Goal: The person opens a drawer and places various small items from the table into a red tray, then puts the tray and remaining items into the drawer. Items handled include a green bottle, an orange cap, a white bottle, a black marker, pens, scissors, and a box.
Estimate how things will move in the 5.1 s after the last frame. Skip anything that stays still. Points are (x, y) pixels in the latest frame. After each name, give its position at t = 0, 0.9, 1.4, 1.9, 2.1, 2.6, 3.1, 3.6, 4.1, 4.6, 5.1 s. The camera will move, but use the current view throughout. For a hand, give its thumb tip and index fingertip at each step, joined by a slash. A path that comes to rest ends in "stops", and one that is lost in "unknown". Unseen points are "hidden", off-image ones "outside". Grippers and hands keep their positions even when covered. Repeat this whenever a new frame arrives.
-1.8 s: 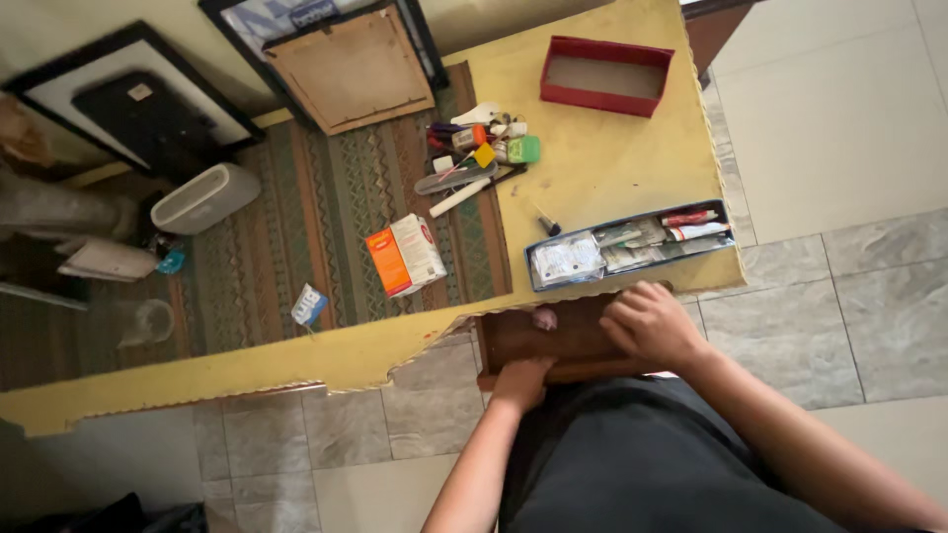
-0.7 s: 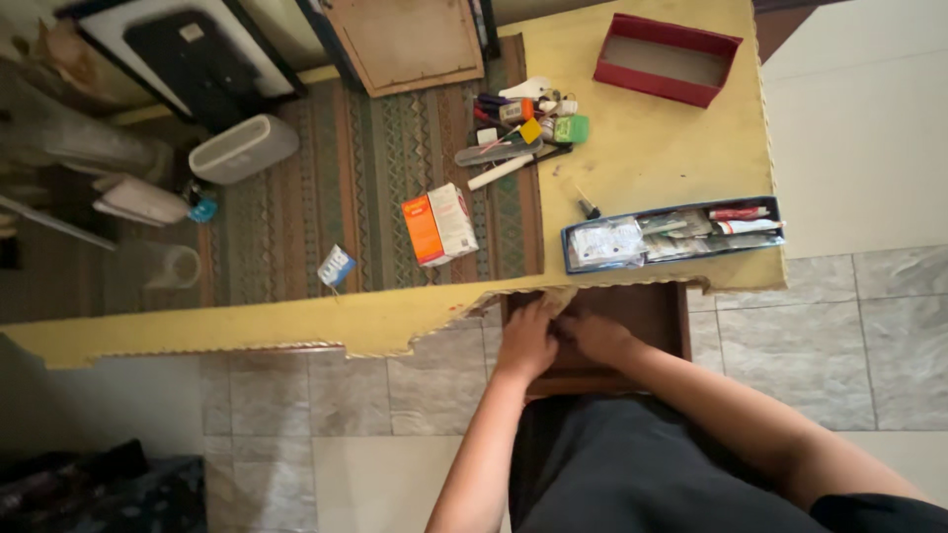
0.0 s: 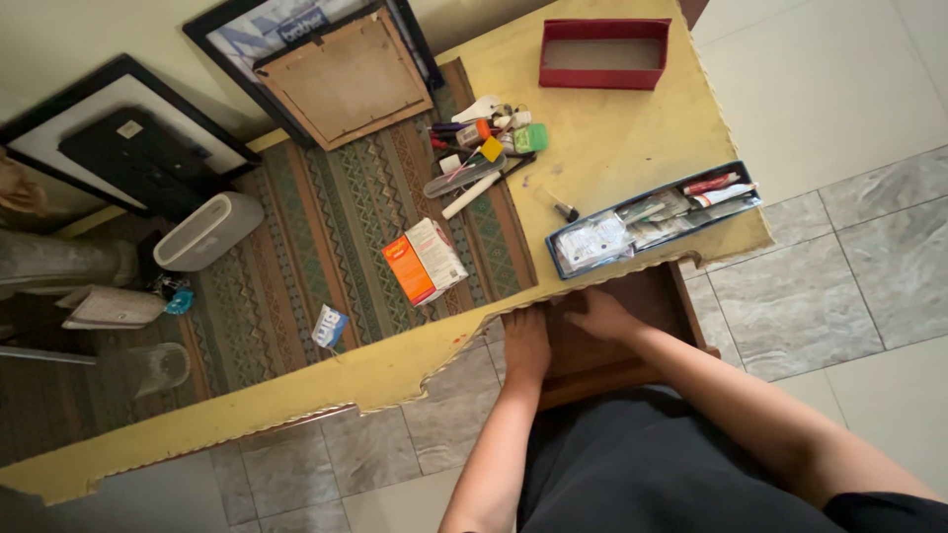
long blue tray of medicine packets: (652, 221) (648, 224) (623, 302) (600, 348) (600, 351) (599, 354) (604, 353) (608, 347) stops
red rectangular tray: (603, 55) (603, 55) (603, 55) (603, 55) (603, 55) (603, 55) (603, 55) (592, 61) (642, 170) (628, 191) (633, 187)
left hand: (539, 331)/(538, 307) (556, 253)/(542, 245) (529, 324)/(514, 303) (519, 363)/(515, 362) (513, 357)/(513, 357) (511, 349)/(514, 343) (537, 353)/(541, 356) (553, 333)/(557, 320) (520, 258)/(508, 238) (513, 255)/(503, 233) (511, 256)/(500, 231)
right hand: (566, 317)/(574, 289) (736, 185)/(729, 183) (724, 267)/(709, 255) (683, 321)/(687, 312) (683, 323)/(691, 313) (671, 321)/(667, 311) (645, 324)/(647, 327) (642, 96)/(628, 65) (690, 194)/(683, 191) (614, 164)/(604, 152) (533, 150)/(545, 128)

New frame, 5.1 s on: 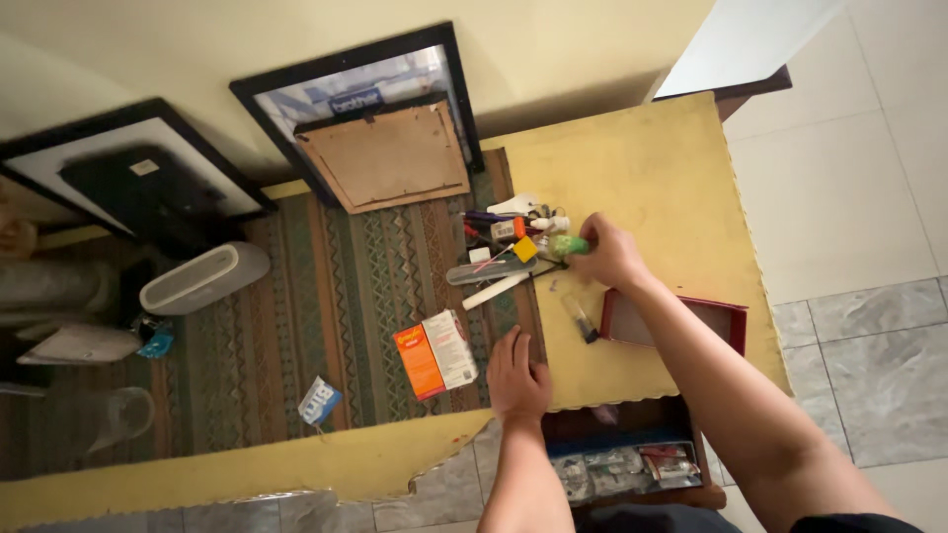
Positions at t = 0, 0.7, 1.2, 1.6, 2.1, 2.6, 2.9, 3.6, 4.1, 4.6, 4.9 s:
green-capped bottle: (567, 246) (646, 309) (628, 304) stops
orange-capped bottle: (510, 228) (510, 228) (510, 228) (510, 228) (510, 228) (511, 230) (521, 226) (712, 319) (731, 323) stops
right hand: (572, 260)/(588, 239) (640, 320)/(652, 294) (633, 319)/(650, 295) (635, 317)/(655, 304) (637, 310)/(649, 286) (519, 231)/(515, 216) (527, 236)/(530, 212) (703, 324)/(715, 305) (707, 319)/(728, 292) (556, 260)/(558, 236) (552, 254)/(561, 236)

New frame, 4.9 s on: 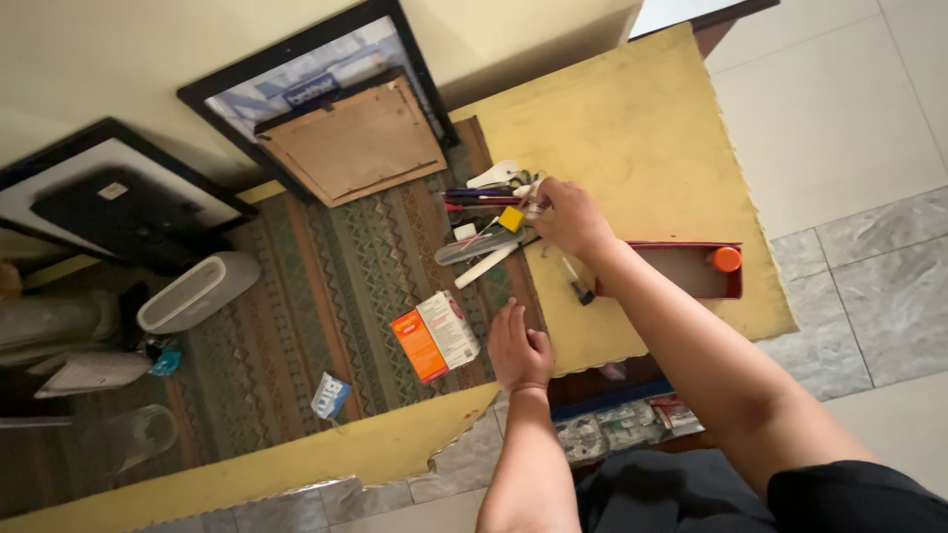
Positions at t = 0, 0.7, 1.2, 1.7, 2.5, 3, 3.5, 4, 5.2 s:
small bottle with translucent pinkish cap: (533, 204) (706, 286) (709, 281) (718, 280) stops
small white dropper bottle: (537, 188) (537, 188) (537, 188) (537, 188) (541, 177) (671, 247) (650, 256) hidden (644, 261)
clear plastic thermometer case: (474, 246) (474, 246) (474, 246) (474, 246) (474, 246) (474, 246) (474, 246) (474, 246) (480, 266)
right hand: (535, 219)/(542, 199) (700, 286)/(722, 280) (742, 272)/(725, 260) (741, 297)/(703, 275) (557, 195)/(544, 164) (675, 253)/(672, 238) (652, 268)/(659, 249) (617, 249)/(617, 230) (514, 250)/(511, 250)

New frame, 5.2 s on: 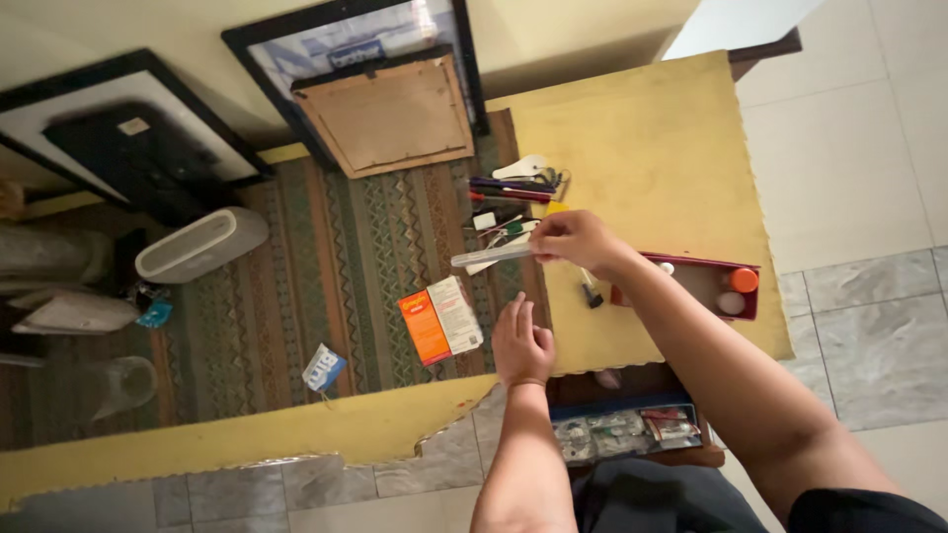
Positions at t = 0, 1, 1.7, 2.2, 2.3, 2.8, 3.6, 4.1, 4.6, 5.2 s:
small bottle with translucent pinkish cap: (730, 303) (730, 303) (730, 303) (729, 305) (729, 306) (728, 307) (736, 276) (697, 282) (708, 276) (708, 276)
clear plastic thermometer case: (496, 255) (670, 296) (676, 298) (663, 298) stops
right hand: (535, 243)/(531, 243) (707, 315)/(703, 302) (741, 312)/(744, 299) (718, 323)/(736, 310) (716, 322)/(736, 309) (718, 318)/(732, 312) (722, 286)/(734, 275) (685, 290)/(686, 283) (711, 305)/(727, 277) (711, 291)/(739, 258)

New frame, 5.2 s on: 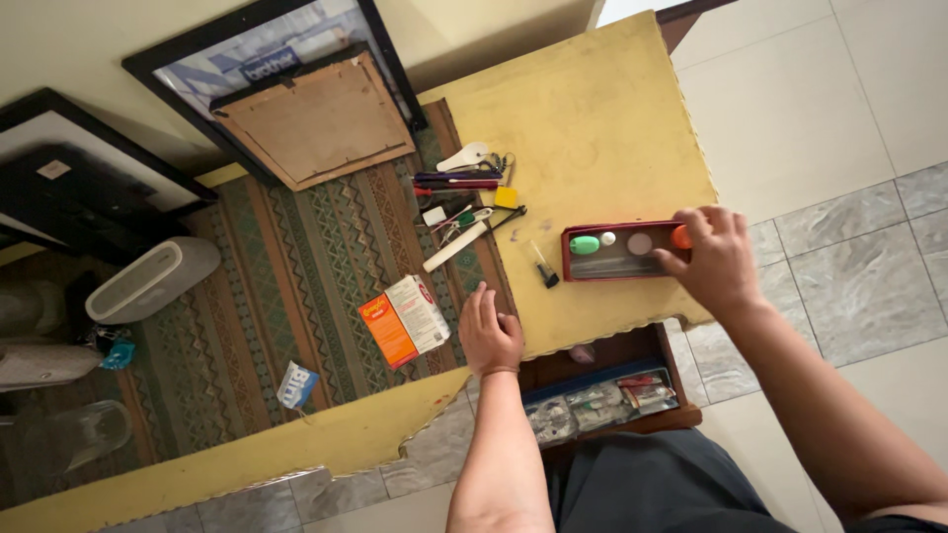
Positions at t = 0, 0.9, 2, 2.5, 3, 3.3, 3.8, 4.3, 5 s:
dark bottle with white cap: (447, 210) (447, 210) (537, 212) (632, 238) (632, 240) (632, 240) (633, 238) (677, 220) (655, 247)
right hand: (662, 254)/(682, 217) (549, 218)/(550, 197) (543, 225)/(547, 200) (627, 251)/(635, 226) (643, 254)/(647, 218) (680, 231)/(676, 204) (632, 249)/(629, 226) (682, 225)/(685, 203) (659, 253)/(656, 234)

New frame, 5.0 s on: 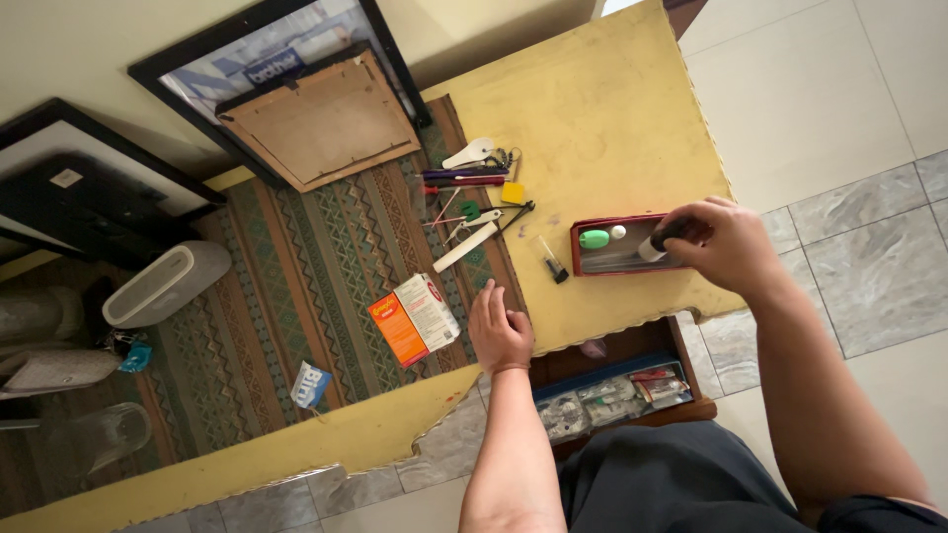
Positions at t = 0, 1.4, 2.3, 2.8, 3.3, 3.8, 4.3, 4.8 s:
green-capped bottle: (594, 238) (594, 238) (589, 244) (574, 240) (651, 240) (645, 246) (639, 240) (641, 238)
small white dropper bottle: (618, 232) (708, 261) (700, 253) (696, 249) hidden hidden hidden (695, 250)
dark bottle with white cap: (667, 238) (777, 241) (652, 246) (601, 238) stops
left hand: (508, 312)/(501, 288) (709, 265)/(711, 256) (590, 258)/(580, 234) (581, 253)/(560, 235) (640, 251)/(636, 223) (598, 239)/(601, 227) (529, 271)/(535, 262) (517, 304)/(523, 293)
right hand: (671, 244)/(667, 225) (787, 247)/(800, 229) (665, 252)/(671, 232) (611, 244)/(620, 226) (667, 251)/(659, 221) (655, 254)/(652, 234) (658, 261)/(649, 223) (702, 251)/(709, 240)

